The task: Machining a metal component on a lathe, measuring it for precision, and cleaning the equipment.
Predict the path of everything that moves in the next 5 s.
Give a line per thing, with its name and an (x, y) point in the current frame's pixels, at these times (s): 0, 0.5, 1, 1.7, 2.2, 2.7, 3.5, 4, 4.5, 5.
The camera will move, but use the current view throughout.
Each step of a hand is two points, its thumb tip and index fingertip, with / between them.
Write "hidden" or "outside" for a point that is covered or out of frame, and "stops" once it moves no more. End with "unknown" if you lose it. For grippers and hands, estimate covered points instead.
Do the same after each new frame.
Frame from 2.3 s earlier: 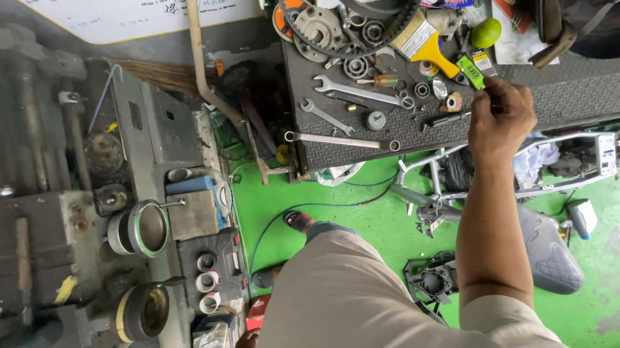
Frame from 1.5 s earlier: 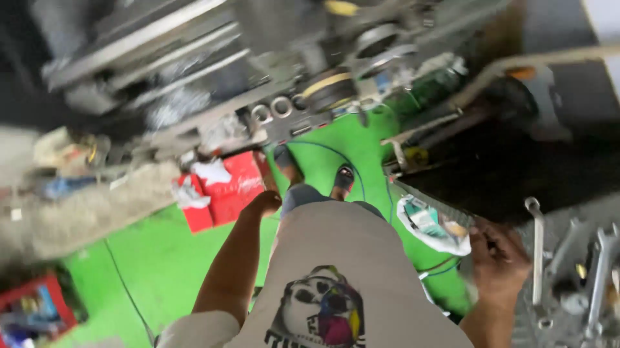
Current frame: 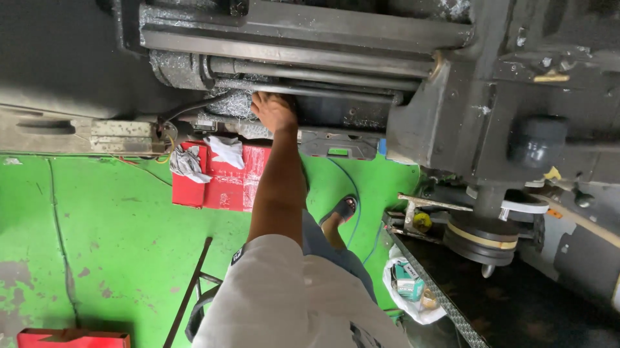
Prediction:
dark sandpaper sheet with yellow patch: hidden hidden hidden hidden hidden hidden (310, 175) (315, 166) (322, 186) (328, 204)
small dark sandpaper scrap: hidden (302, 157) (348, 281) (316, 227) (263, 114) hidden hidden hidden hidden hidden
left hand: (275, 101)/(276, 104) (306, 156)/(306, 152) (348, 288)/(344, 263) (321, 239)/(320, 222) (271, 121)/(263, 108) (273, 113)/(266, 108) (280, 163)/(278, 157) (281, 171)/(277, 153) (292, 180)/(291, 172) (305, 206)/(306, 203)

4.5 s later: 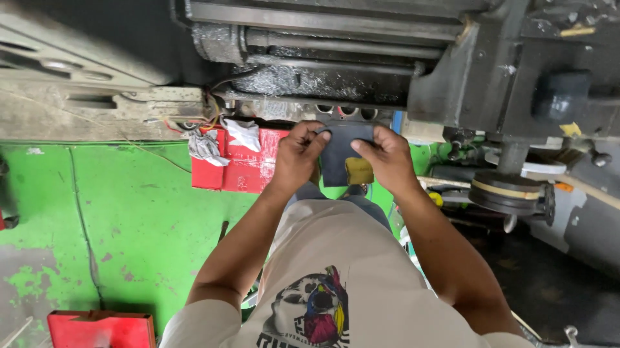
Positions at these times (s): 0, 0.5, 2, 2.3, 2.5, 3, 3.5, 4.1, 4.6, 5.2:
dark sandpaper sheet with yellow patch: (346, 153) (350, 171) (325, 67) stops
small folded sandpaper strip: hidden hidden (567, 114) (593, 134) (561, 140) (184, 103) hidden hidden hidden hidden
left hand: (327, 136)/(325, 129) (336, 165)/(336, 162) (339, 138)/(339, 145) (178, 126)/(186, 127) (144, 141)/(147, 135) (213, 129)/(175, 109) (209, 141)/(177, 122) (211, 145)/(182, 126) (205, 153)/(182, 139) (208, 147)/(185, 138)
right hand: (352, 142)/(354, 136) (360, 162)/(363, 158) (573, 133)/(590, 116) (579, 139)/(561, 150) (560, 140)/(567, 130) (186, 131)/(184, 99) (179, 134)/(166, 95) (172, 128)/(169, 91) (162, 122)/(165, 123) (168, 131)/(166, 134)

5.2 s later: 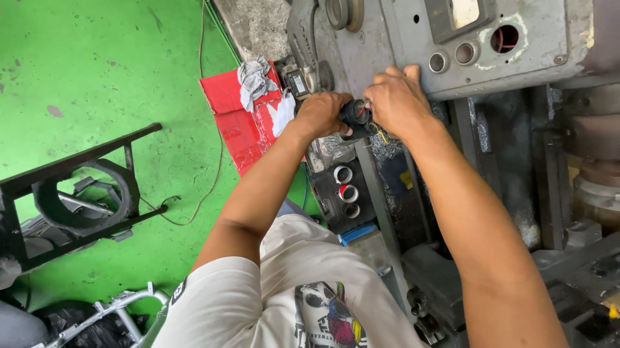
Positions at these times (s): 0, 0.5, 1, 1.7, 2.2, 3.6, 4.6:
small folded sandpaper strip: hidden hidden hidden outside (603, 256) hidden hidden
left hand: (348, 136)/(344, 110) (345, 132)/(349, 103) (348, 130)/(354, 100) (438, 158)/(445, 141) outside outside outside
right hand: (375, 110)/(367, 107) (368, 104)/(372, 106) (382, 105)/(385, 81) (619, 307)/outside (601, 257)/(600, 257) (588, 196)/(595, 190) (596, 205)/(603, 195)

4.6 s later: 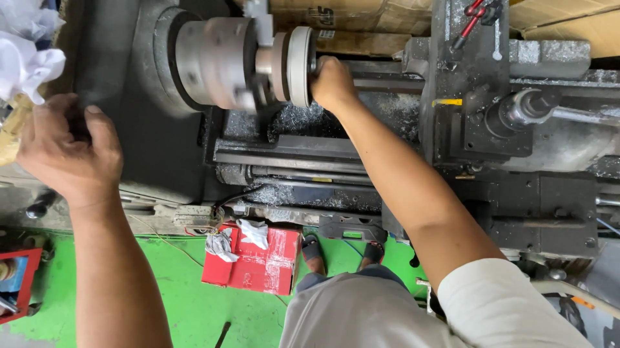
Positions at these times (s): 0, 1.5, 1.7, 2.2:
small folded sandpaper strip: hidden (316, 71) (317, 72) (334, 81)
right hand: (320, 88)/(313, 80) (315, 74)/(319, 82) (317, 75)/(320, 79) (338, 92)/(340, 82)

